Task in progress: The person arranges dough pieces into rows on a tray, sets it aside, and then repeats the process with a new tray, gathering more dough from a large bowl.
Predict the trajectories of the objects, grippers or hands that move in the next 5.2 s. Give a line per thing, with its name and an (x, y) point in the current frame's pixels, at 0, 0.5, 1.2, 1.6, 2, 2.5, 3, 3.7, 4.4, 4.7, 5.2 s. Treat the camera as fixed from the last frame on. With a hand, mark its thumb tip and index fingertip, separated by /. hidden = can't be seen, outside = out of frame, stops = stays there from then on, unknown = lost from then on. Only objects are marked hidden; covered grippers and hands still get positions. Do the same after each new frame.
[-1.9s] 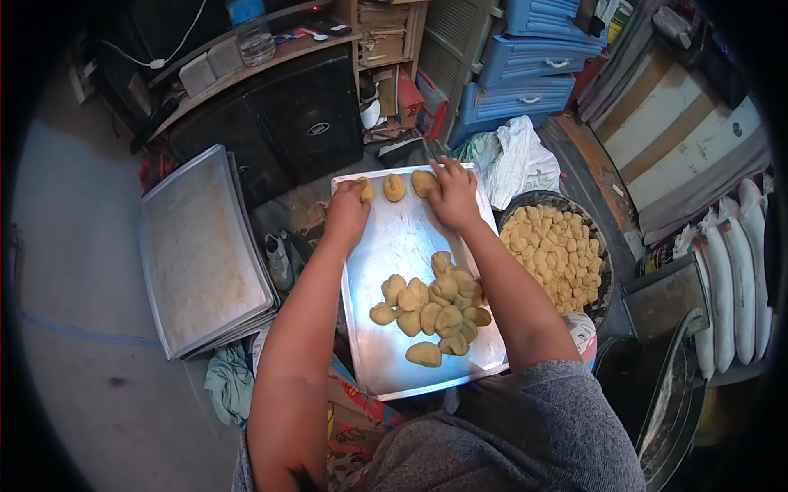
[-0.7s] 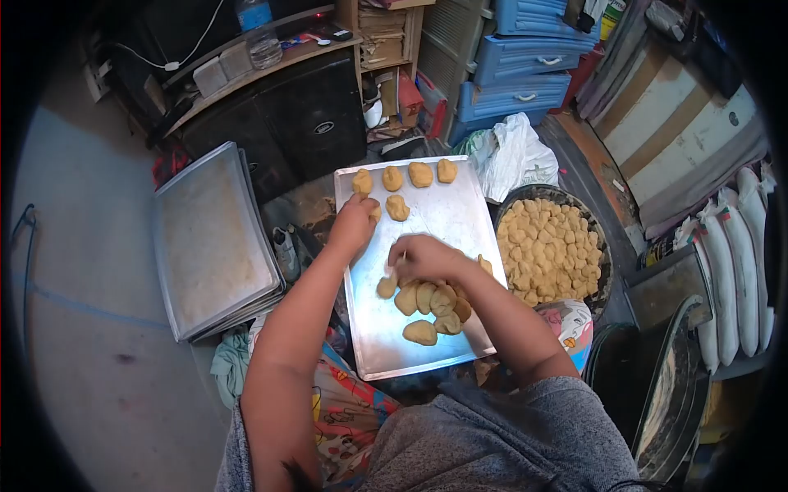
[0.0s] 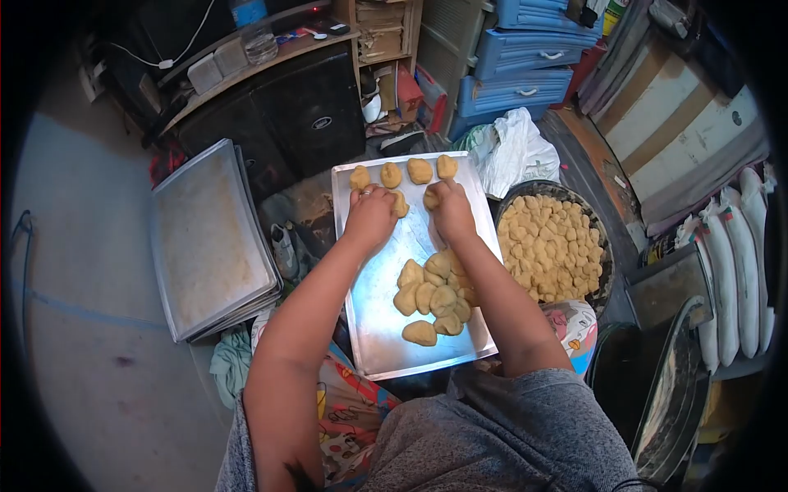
dough piece: (432, 199) (431, 195) (413, 230) (426, 209) stops
dough piece: hidden hidden hidden hidden hidden hidden (411, 275) (401, 287) (372, 239) stops
left hand: (394, 216)/(393, 199) (412, 200)/(413, 201) (416, 203)/(429, 205) (402, 185)/(427, 185) (401, 216)/(403, 198) (406, 213)/(410, 199) (421, 228)/(434, 208) (410, 291)/(404, 283) (383, 254)/(382, 243) (399, 245)/(401, 229) (423, 258)/(428, 237)
right hand: (436, 207)/(431, 188) (431, 192)/(431, 178) (422, 211)/(426, 185) (429, 200)/(427, 179) (429, 201)/(428, 193) (449, 209)/(447, 197) (452, 199)/(453, 186) (409, 240)/(410, 223) (431, 236)/(434, 228) (455, 227)/(455, 218) (470, 229)/(467, 220)

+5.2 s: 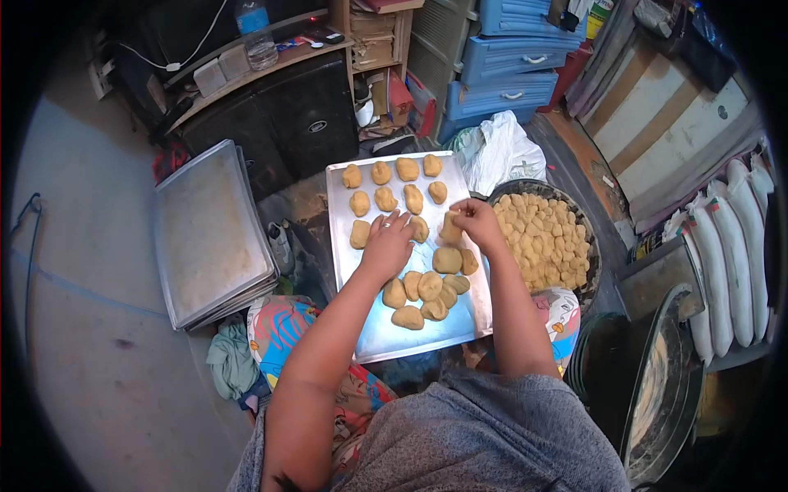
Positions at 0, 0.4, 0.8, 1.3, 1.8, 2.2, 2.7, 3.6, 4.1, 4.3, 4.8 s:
dough piece: (412, 284) (412, 284) (409, 288) (369, 274) stops
dough piece: (447, 260) (447, 260) (442, 270) (396, 267) stops
dough piece: (394, 293) (394, 293) (394, 293) (394, 293) (394, 293) (394, 293) (394, 293) (394, 293) (380, 303) (384, 311) (375, 312)
dough piece: hidden hidden hidden hidden (435, 315) (435, 315) (435, 315) (432, 333) (418, 310) (408, 306) (409, 307)
dough piece: (408, 317) (408, 317) (408, 317) (408, 317) (408, 317) (408, 317) (408, 317) (408, 317) (408, 317) (408, 317) (393, 333)
left hand: (410, 246)/(414, 227) (416, 249)/(422, 235) (414, 297)/(414, 289) (373, 284)/(364, 267) (373, 281)/(373, 264) (390, 274)/(390, 260) (421, 268)/(427, 247) (436, 340)/(430, 314) (401, 311)/(403, 297) (384, 321)/(383, 306) (376, 318)/(371, 301)
right hand: (453, 219)/(450, 211) (448, 225)/(449, 211) (442, 281)/(444, 262) (397, 283)/(403, 263) (428, 268)/(431, 253) (458, 265)/(464, 255) (462, 255)/(460, 244) (450, 317)/(444, 300) (433, 316)/(434, 301) (416, 316)/(413, 303) (407, 341)/(398, 333)

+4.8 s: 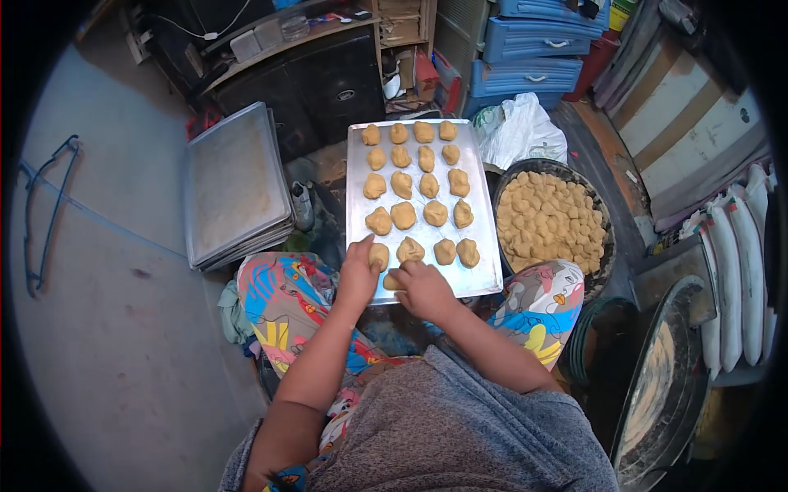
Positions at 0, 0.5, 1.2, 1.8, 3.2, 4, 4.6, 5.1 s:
dough piece: (394, 280) (535, 216) hidden hidden hidden hidden hidden hidden
left hand: (378, 261)/(375, 244) (410, 261)/(407, 238) (383, 222)/(376, 207) (418, 266)/(417, 253) (372, 220)/(365, 212) (398, 225)/(413, 222) (203, 245)/(194, 252) (169, 266)/(176, 258)
right hand: (405, 284)/(397, 276) (516, 227)/(532, 208) (435, 265)/(438, 241) (462, 256)/(461, 238) (471, 247)/(474, 235) (403, 247)/(421, 205) (279, 207)/(291, 206) (256, 209)/(262, 216)

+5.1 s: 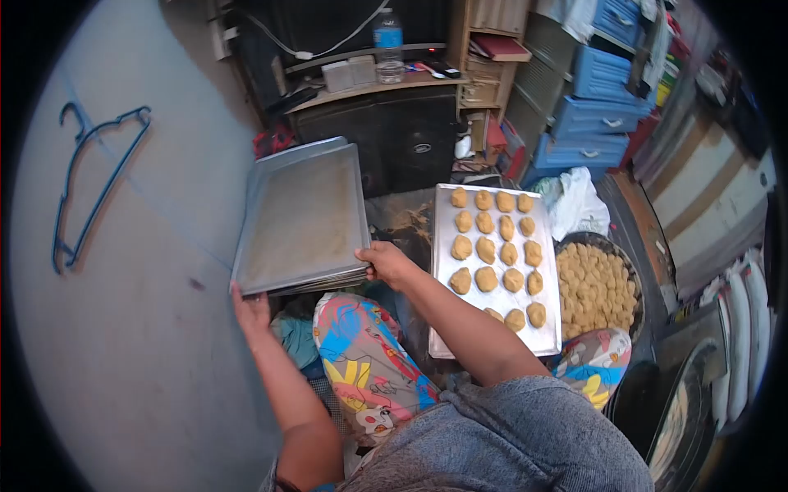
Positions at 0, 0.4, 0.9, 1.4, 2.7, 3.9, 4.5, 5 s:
metal baking tray: (303, 219) (448, 237) (496, 270) (524, 235) stops
left hand: (231, 283)/(236, 276) (374, 327)/(375, 297) (434, 340)/(427, 336) (489, 223)/(468, 187) (592, 289)/(588, 279) (586, 288)/(593, 272) (581, 301)/(576, 293) (588, 312)/(584, 301)
right hand: (354, 250)/(356, 257) (538, 298)/(527, 301) (553, 333)/(563, 308) (643, 248)/(680, 212) (597, 308)/(614, 304) (596, 302)/(605, 300) (580, 306)/(584, 297) (589, 313)/(591, 311)

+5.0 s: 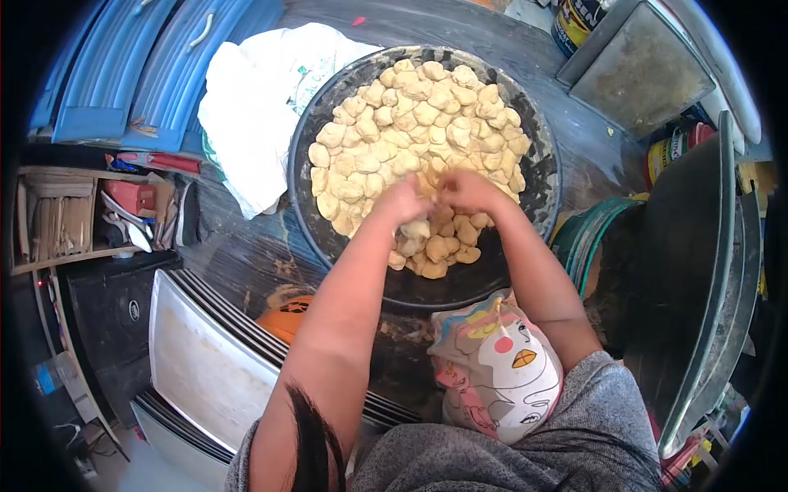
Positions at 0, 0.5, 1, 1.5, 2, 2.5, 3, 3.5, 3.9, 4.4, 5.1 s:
bunch of dough pieces: hidden hidden (434, 253) (425, 249) (435, 247) (434, 249) (437, 253) (427, 258) (427, 257) (431, 252) (290, 284)
left hand: (436, 213)/(416, 187) (425, 197)/(393, 166) (431, 231)/(396, 209) (377, 213)/(360, 233) (410, 218)/(384, 227) (417, 224)/(403, 239) (413, 223)/(413, 241) (398, 214)/(414, 233) (398, 215)/(418, 230) (415, 223)/(393, 231) (211, 357)/(221, 291)
right hand: (441, 203)/(442, 185) (443, 181)/(450, 164) (434, 248)/(450, 222) (445, 218)/(459, 226) (448, 210)/(449, 222) (445, 213)/(435, 225) (443, 216)/(439, 221) (426, 252)/(428, 236) (434, 230)/(440, 229) (431, 235)/(444, 225) (281, 348)/(261, 233)

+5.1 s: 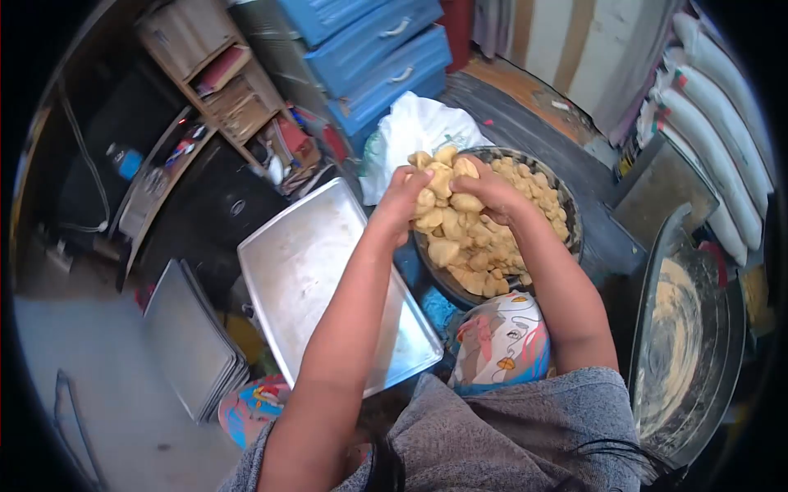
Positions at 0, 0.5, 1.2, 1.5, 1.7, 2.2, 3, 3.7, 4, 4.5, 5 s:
bunch of dough pieces: (442, 191) (318, 305) stops
dough piece: hidden hidden hidden hidden hidden hidden hidden (290, 396) (277, 375) (268, 320) (251, 255)
dough piece: hidden hidden hidden hidden hidden hidden hidden hidden hidden (286, 301) (290, 270)
left hand: (430, 169)/(425, 171) (317, 334)/(294, 308) (400, 429)/(399, 425) unknown
right hand: (449, 183)/(448, 165) (339, 323)/(322, 294) (435, 330)/(438, 335) (434, 333)/(433, 325) (440, 335)/(440, 330) (410, 292)/(416, 278) (411, 284)/(407, 266) (311, 386)/(289, 367) (287, 388)/(270, 370) (280, 323)/(277, 309) (294, 276)/(281, 264)

